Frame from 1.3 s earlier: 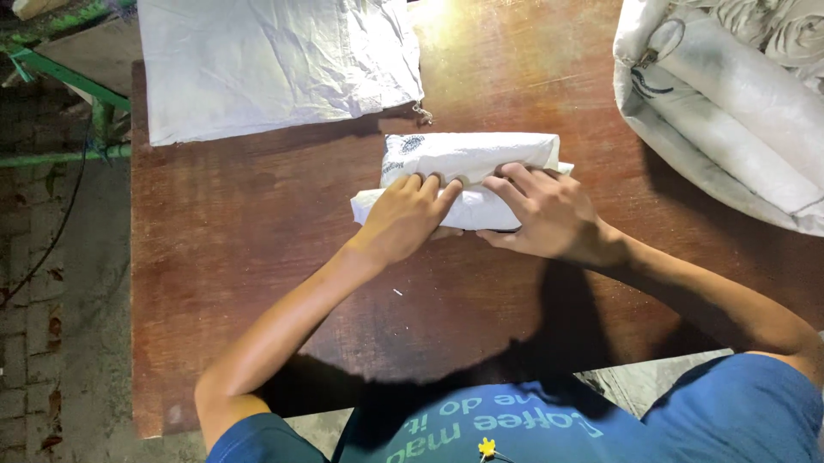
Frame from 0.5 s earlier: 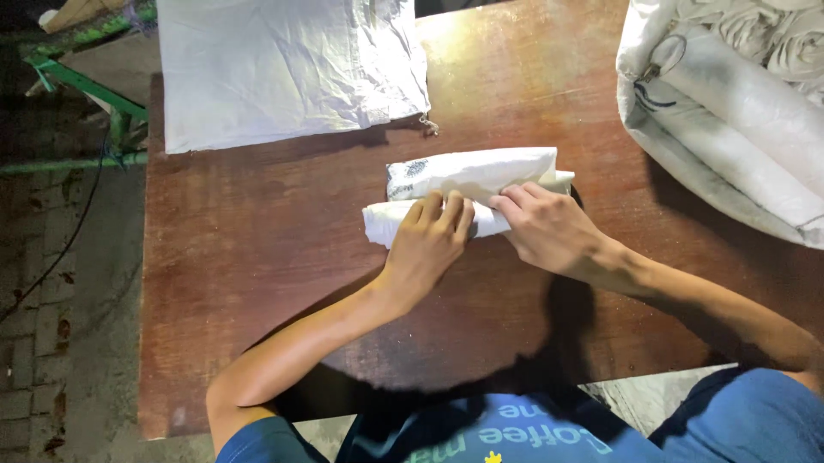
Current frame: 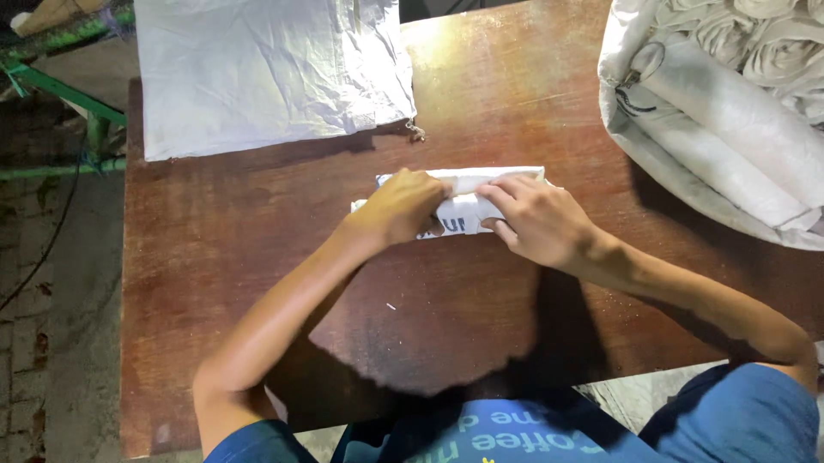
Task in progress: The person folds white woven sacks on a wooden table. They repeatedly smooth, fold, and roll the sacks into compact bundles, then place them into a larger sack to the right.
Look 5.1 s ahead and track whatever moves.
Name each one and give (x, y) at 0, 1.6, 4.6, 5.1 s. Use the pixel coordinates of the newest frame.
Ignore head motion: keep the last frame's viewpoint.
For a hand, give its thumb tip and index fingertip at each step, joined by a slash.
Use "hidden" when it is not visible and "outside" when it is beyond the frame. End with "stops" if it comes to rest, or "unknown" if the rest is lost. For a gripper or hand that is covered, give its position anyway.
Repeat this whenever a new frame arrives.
white woven sack with large dark gear print: (457, 206) (480, 148) (684, 88) (706, 109)
left hand: (434, 220)/(437, 206) (425, 160)/(433, 132) (681, 96)/(618, 44) (665, 152)/(774, 73)
right hand: (489, 229)/(484, 195) (512, 183)/(500, 120) (744, 124)/(770, 99) (730, 144)/(809, 94)

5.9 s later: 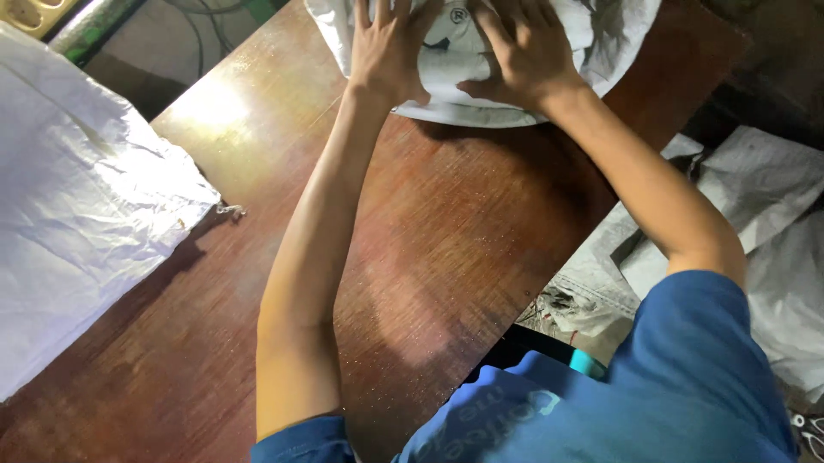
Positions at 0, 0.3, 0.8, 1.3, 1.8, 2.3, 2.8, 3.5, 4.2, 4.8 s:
white woven sack with large dark gear print: (453, 32) (456, 35) (446, 10) outside stops
white woven sack with blue lettering: (77, 206) (77, 206) (77, 206) (77, 206) (6, 268) (76, 285) (82, 281) (105, 286) (92, 296) (139, 275)
left hand: (423, 97)/outside (422, 95)/outside (423, 94)/outside (204, 201)/(155, 164) (134, 256)/(117, 251) (217, 259)/(210, 260) (18, 274)/(41, 271) (93, 340)/(74, 303) outside (115, 241)/(125, 255)
right hand: (463, 91)/(476, 7) (465, 95)/(495, 13) (464, 85)/(480, 6) (309, 184)/(273, 155) (189, 216)/(159, 213) (295, 227)/(282, 225) (290, 237)/(280, 227) (271, 233)/(244, 235) (280, 147)/(292, 153) (289, 200)/(261, 196)

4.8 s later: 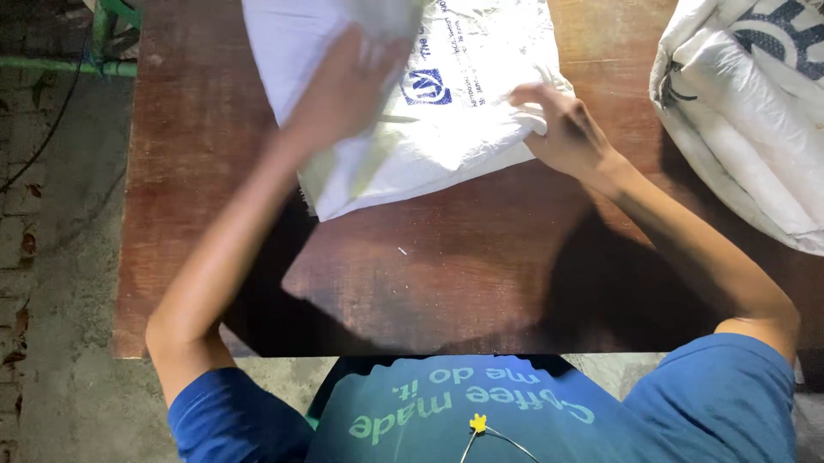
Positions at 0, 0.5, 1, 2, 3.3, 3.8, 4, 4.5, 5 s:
white woven sack with blue lettering: (406, 90) (434, 97) (418, 94) (457, 97) (473, 89) (442, 57) (433, 57) (447, 66) (462, 92)
left hand: (403, 48)/(383, 64) (436, 147)/(457, 128) (278, 56)/(251, 38) unknown
right hand: (521, 128)/(509, 107) (540, 136)/(578, 135) (546, 168)/(506, 140) (541, 203)/(523, 183) (596, 113)/(611, 85) (579, 9)/outside (553, 34)/(568, 4) (552, 42)/outside (572, 106)/(569, 56)

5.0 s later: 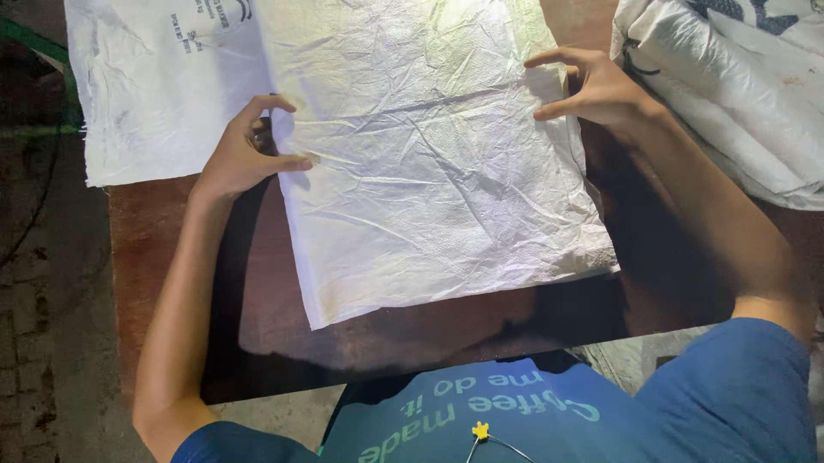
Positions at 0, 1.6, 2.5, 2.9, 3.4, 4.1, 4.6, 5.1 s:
white woven sack with blue lettering: (425, 122) (446, 142) (456, 115) (453, 108) (454, 99) (458, 98) (456, 105) (452, 98)
left hand: (308, 163)/(291, 111) (304, 123)/(257, 82) unknown
right hand: (537, 116)/(527, 68) (562, 42)/(586, 4) (534, 189)/(563, 174) (506, 219)/(505, 171) (505, 192)/(490, 163) (499, 146)/(485, 140) (493, 151)/(478, 143) (486, 194)/(487, 137)

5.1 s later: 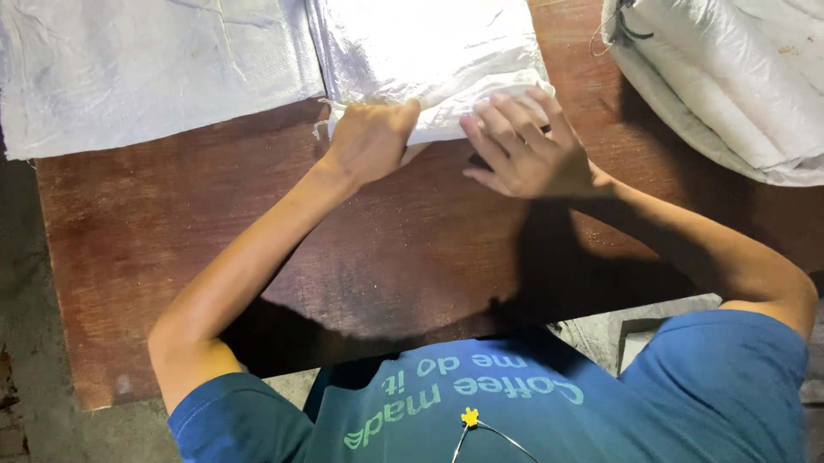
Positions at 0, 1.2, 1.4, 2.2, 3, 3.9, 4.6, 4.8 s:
white woven sack with blue lettering: (431, 71) (431, 76) (434, 74) (429, 66) (433, 65) (424, 62) (426, 87) (426, 86)
left hand: (413, 125)/(400, 127) (434, 132)/(413, 94) (427, 142)/(404, 108) (427, 137)/(405, 117) (426, 142)/(409, 110) (446, 124)/(410, 110) (444, 152)/(416, 100) (447, 136)/(408, 113)
right hand: (468, 176)/(469, 114) (463, 143)/(482, 93) (461, 137)/(485, 90) (460, 133)/(479, 94) (475, 136)/(479, 92) (458, 138)/(472, 83) (452, 156)/(466, 106) (445, 157)/(455, 97)

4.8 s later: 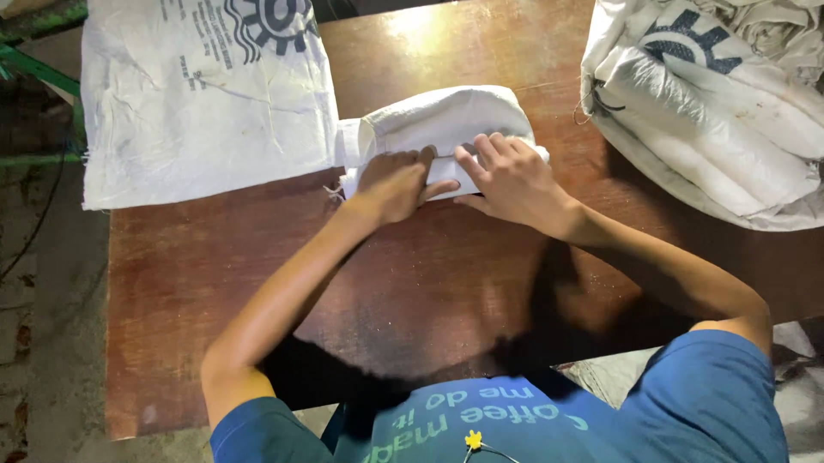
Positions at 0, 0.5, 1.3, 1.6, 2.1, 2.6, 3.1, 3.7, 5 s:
white woven sack with blue lettering: (442, 144) (446, 172) (454, 163) (449, 161) (454, 146) (457, 138) (450, 136) (458, 123) hidden
left hand: (459, 186)/(425, 166) (429, 217)/(442, 165) (453, 204)/(445, 160) (461, 206)/(429, 161) (459, 173)/(448, 132) (451, 161)/(434, 135) (454, 156)/(429, 117) (447, 162)/(442, 100) (696, 155)/(734, 135)
right hand: (457, 204)/(467, 153) (459, 216)/(477, 185) (464, 204)/(489, 171) (462, 198)/(484, 163) (466, 173)/(481, 129) (468, 164)/(477, 120) (470, 161)/(485, 113) (471, 138)/(485, 118) (741, 162)/(781, 149)

